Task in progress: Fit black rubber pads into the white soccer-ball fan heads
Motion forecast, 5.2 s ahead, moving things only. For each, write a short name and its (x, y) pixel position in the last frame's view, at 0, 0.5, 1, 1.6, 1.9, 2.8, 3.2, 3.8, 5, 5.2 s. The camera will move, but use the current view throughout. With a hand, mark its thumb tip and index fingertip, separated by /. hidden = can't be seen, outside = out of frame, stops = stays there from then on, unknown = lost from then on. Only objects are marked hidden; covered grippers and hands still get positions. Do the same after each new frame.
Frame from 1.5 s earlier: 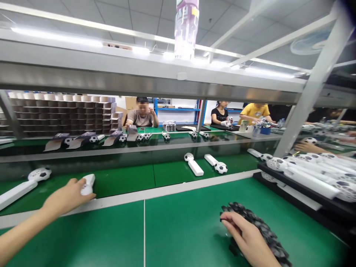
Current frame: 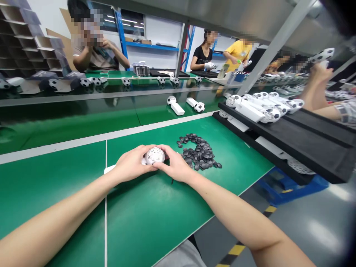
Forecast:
white soccer-ball fan: (145, 159) (144, 161) (141, 153) (140, 153) (140, 152) (148, 157) (150, 157) stops
black rubber pad: (158, 159) (154, 164) (143, 161) (141, 160) (140, 159) hidden hidden hidden hidden hidden
black rubber pad: hidden hidden (165, 152) (155, 161) (153, 161) hidden hidden hidden hidden hidden
black rubber pad: hidden hidden hidden hidden hidden hidden (177, 149) (166, 158) (155, 173) (154, 172)
left hand: (158, 167)/(156, 147) (146, 165)/(155, 147) (153, 170)/(155, 145) (156, 166)/(153, 147) (156, 166)/(154, 149) (158, 177)/(161, 157) (155, 179)/(161, 159) (152, 179)/(162, 158) (154, 178)/(160, 160) (154, 178)/(161, 163)
right hand: (154, 165)/(155, 148) (179, 144)/(180, 144) (167, 151)/(166, 152) (155, 163)/(155, 151) (155, 159)/(155, 149) (177, 149)/(177, 148) (177, 151)/(176, 151) (166, 160)/(160, 156) (156, 175)/(162, 174) (155, 173)/(163, 169)

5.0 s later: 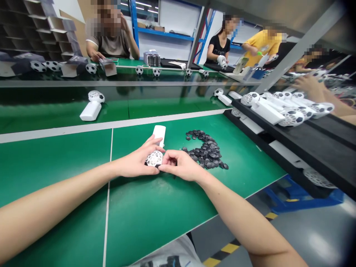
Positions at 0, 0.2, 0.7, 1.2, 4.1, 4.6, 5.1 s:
white soccer-ball fan: (156, 150) (157, 150) (156, 150) (156, 147) (122, 106) stops
black rubber pad: (158, 166) (158, 165) (157, 166) (148, 162) hidden hidden hidden
black rubber pad: hidden hidden (182, 150) (168, 152) hidden hidden hidden
left hand: (157, 171)/(165, 154) (157, 171)/(165, 157) (159, 171)/(164, 157) (153, 168)/(157, 147) (97, 111)/(92, 105) (98, 113)/(93, 107) (95, 112)/(89, 105)
right hand: (159, 169)/(165, 168) (159, 166)/(167, 163) (182, 149)/(182, 149) (170, 152)/(167, 152) unknown

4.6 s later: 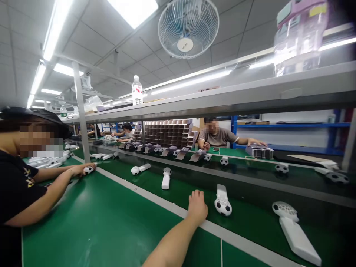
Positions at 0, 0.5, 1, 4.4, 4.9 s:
white soccer-ball fan: (140, 169) (140, 169) hidden hidden outside

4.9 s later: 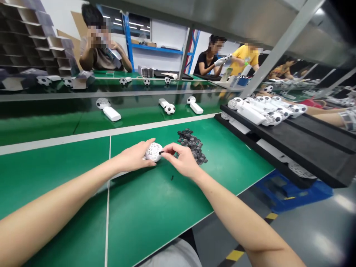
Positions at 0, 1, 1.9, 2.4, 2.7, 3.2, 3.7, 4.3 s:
white soccer-ball fan: (145, 157) (144, 158) (145, 153) (145, 153) (145, 153) (145, 152) (145, 152) (150, 150)
black rubber pad: (161, 153) (154, 160) (148, 159) (147, 160) (147, 160) (147, 159) hidden hidden
black rubber pad: hidden hidden (167, 147) (168, 149) (164, 157) (158, 160) (154, 164) (149, 163)
left hand: (157, 164)/(155, 140) (153, 164)/(154, 145) (143, 157)/(158, 145) (159, 169)/(159, 146) (160, 172)/(159, 147) (162, 166)/(158, 149) (158, 171)/(159, 149) (157, 168)/(160, 149)
right hand: (162, 154)/(161, 154) (179, 140)/(179, 141) (167, 150)/(166, 146) (170, 149)/(168, 148) (164, 158)/(164, 158) (159, 161)/(163, 154) (172, 149)/(173, 147) (177, 153)/(173, 152)

